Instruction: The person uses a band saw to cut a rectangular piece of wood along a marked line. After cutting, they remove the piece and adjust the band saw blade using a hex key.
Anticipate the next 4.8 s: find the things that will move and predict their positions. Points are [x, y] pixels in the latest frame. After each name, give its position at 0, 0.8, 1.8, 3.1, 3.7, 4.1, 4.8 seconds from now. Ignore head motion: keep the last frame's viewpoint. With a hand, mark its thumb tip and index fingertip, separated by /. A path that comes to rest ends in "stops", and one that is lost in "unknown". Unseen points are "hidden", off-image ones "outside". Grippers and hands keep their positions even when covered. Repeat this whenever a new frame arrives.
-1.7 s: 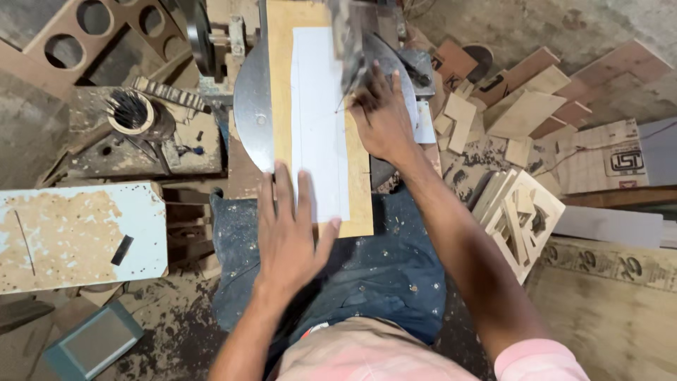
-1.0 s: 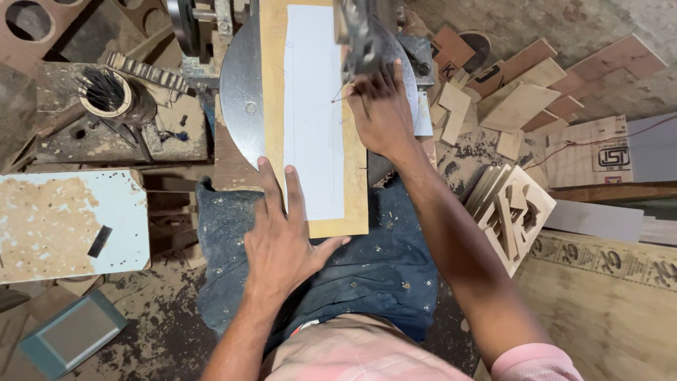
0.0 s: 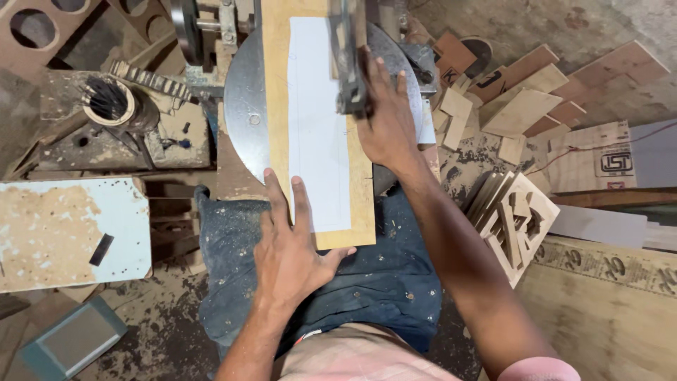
rectangular wooden board with white paper template: [318, 122] [315, 119] [312, 124] [314, 113] stops
left hand: [349, 252]/[292, 175] [354, 253]/[292, 180] [350, 252]/[290, 181] [350, 243]/[289, 174] [349, 242]/[288, 167] [351, 235]/[288, 161] [350, 233]/[289, 157]
right hand: [357, 101]/[363, 89] [352, 100]/[358, 74] [346, 102]/[350, 85] [348, 96]/[351, 82] [349, 96]/[348, 56] [349, 93]/[352, 51] [348, 92]/[348, 50]

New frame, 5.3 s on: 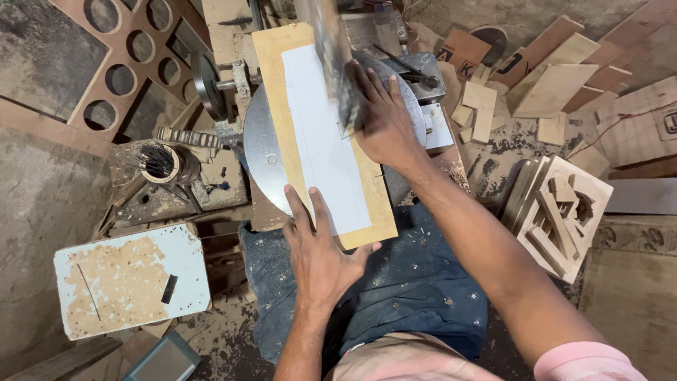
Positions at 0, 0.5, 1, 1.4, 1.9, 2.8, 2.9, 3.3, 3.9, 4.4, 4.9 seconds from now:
rectangular wooden board with white paper template: [324, 138] [322, 135] [320, 133] [320, 131] [319, 130] [321, 123] [322, 121] [322, 119] [323, 114] [322, 110] [322, 106]
left hand: [378, 246]/[307, 190] [375, 243]/[307, 187] [374, 241]/[305, 185] [373, 239]/[302, 182] [373, 237]/[304, 181] [369, 231]/[302, 174] [370, 228]/[302, 172] [371, 227]/[303, 172] [372, 224]/[303, 167] [370, 216]/[302, 162] [369, 213]/[309, 158]
right hand: [360, 117]/[351, 76] [355, 112]/[348, 70] [352, 119]/[347, 70] [359, 117]/[349, 70] [353, 114]/[348, 58] [360, 111]/[347, 65] [357, 110]/[350, 66] [360, 112]/[361, 48] [352, 98]/[349, 71] [358, 106]/[357, 40] [363, 103]/[345, 50]

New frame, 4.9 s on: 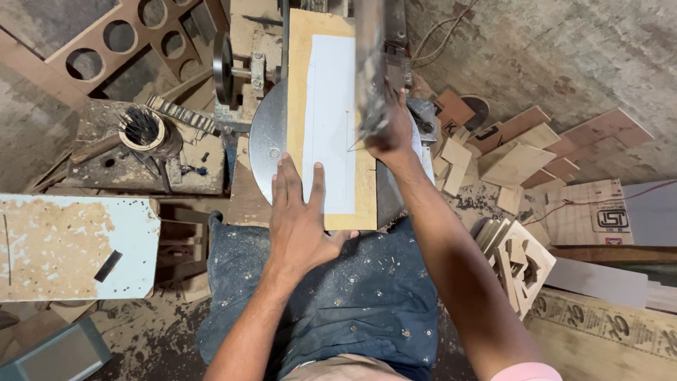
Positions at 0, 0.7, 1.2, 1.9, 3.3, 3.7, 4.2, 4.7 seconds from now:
rectangular wooden board with white paper template: [333, 122] [333, 118] [334, 114] [333, 110] [329, 107] [329, 105] stops
left hand: [355, 231]/[313, 165] [354, 226]/[317, 160] [356, 226]/[329, 160] [355, 222]/[330, 157] [351, 217]/[326, 152] [352, 216]/[327, 150] [352, 212]/[325, 147] [352, 209]/[326, 145]
right hand: [367, 131]/[366, 79] [371, 116]/[373, 79] [367, 123]/[369, 71] [366, 113]/[368, 62] [367, 91]/[361, 58] [366, 81]/[363, 57] [364, 82]/[357, 52] [369, 80]/[362, 48]

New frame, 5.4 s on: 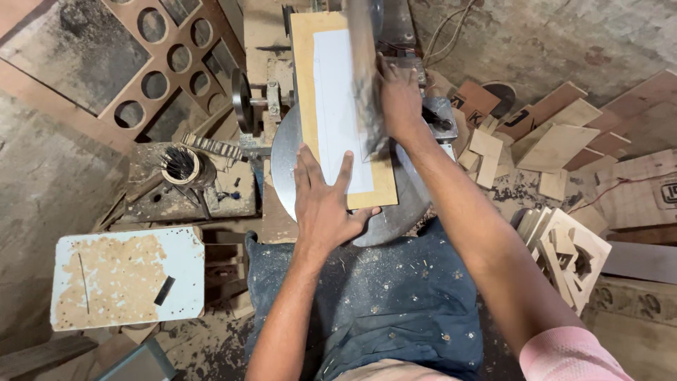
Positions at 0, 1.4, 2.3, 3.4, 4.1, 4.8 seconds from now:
rectangular wooden board with white paper template: [342, 110] [346, 98] [346, 93] [344, 88] [338, 92] [340, 97]
left hand: [376, 210]/[347, 154] [381, 199]/[354, 140] [381, 191]/[356, 134] [379, 186]/[354, 131] [363, 196]/[326, 132] [319, 202]/[329, 155]
right hand: [386, 93]/[373, 61] [392, 70]/[390, 54] [408, 39]/[394, 37] [372, 61]/[376, 55] [372, 184]/[392, 155] [369, 189]/[395, 159]

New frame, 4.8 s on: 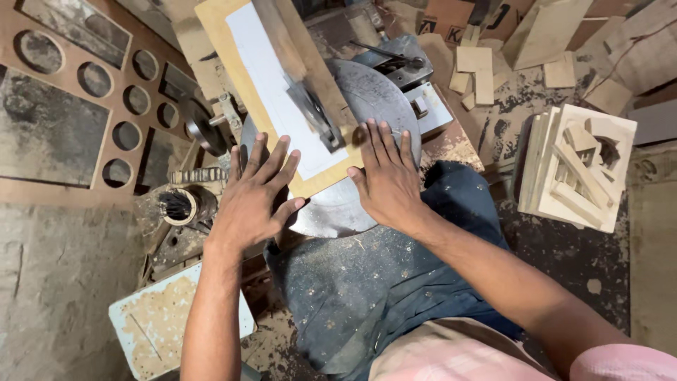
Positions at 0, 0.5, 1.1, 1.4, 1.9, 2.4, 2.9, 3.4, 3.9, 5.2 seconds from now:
rectangular wooden board with white paper template: [284, 89] [276, 93] [276, 91] [271, 92] [265, 98] [255, 107] [244, 125] [239, 146] [244, 169] [242, 182]
left hand: [305, 203]/[298, 153] [310, 203]/[298, 153] [311, 200]/[297, 152] [313, 200]/[296, 152] [317, 207]/[298, 156] [327, 206]/[298, 161] [340, 209]/[301, 172] [358, 204]/[309, 178] [372, 197]/[321, 183] [241, 230]/[149, 217]
right hand: [352, 169]/[367, 127] [354, 165]/[366, 123] [356, 164]/[367, 121] [355, 160]/[364, 119] [357, 155]/[360, 117] [358, 149]/[357, 119] [358, 144]/[349, 118] [356, 139]/[352, 121] [352, 133]/[347, 118] [353, 117]/[344, 89]

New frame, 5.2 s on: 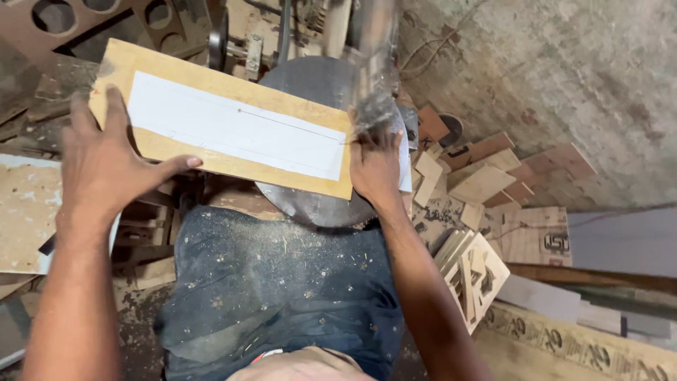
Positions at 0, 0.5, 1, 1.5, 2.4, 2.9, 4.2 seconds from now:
left hand: [198, 164]/[108, 86] [192, 171]/[112, 99] [193, 170]/[113, 97] [186, 174]/[104, 103] [189, 174]/[104, 105] [189, 173]/[104, 104] [189, 168]/[104, 99]
right hand: [356, 142]/[361, 118] [355, 141]/[364, 121] [354, 139]/[355, 127] [348, 143]/[350, 135] [346, 138]/[367, 117] [346, 136]/[349, 129] [341, 135]/[350, 109]

